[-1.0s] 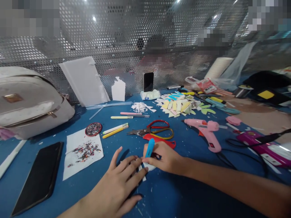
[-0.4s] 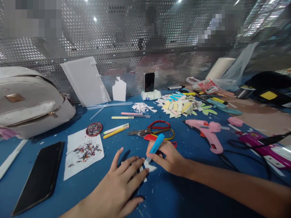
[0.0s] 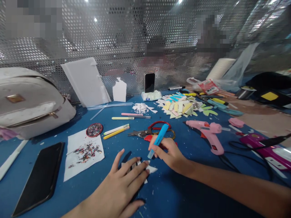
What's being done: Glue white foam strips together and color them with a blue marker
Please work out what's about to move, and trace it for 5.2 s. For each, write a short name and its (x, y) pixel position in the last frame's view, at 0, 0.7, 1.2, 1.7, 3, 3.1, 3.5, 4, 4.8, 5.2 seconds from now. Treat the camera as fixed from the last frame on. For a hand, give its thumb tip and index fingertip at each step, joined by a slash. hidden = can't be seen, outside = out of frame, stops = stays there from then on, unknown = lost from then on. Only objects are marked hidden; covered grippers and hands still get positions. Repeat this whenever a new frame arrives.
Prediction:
left hand: (142, 195)/(150, 171) (146, 199)/(152, 173) (146, 204)/(152, 174) stops

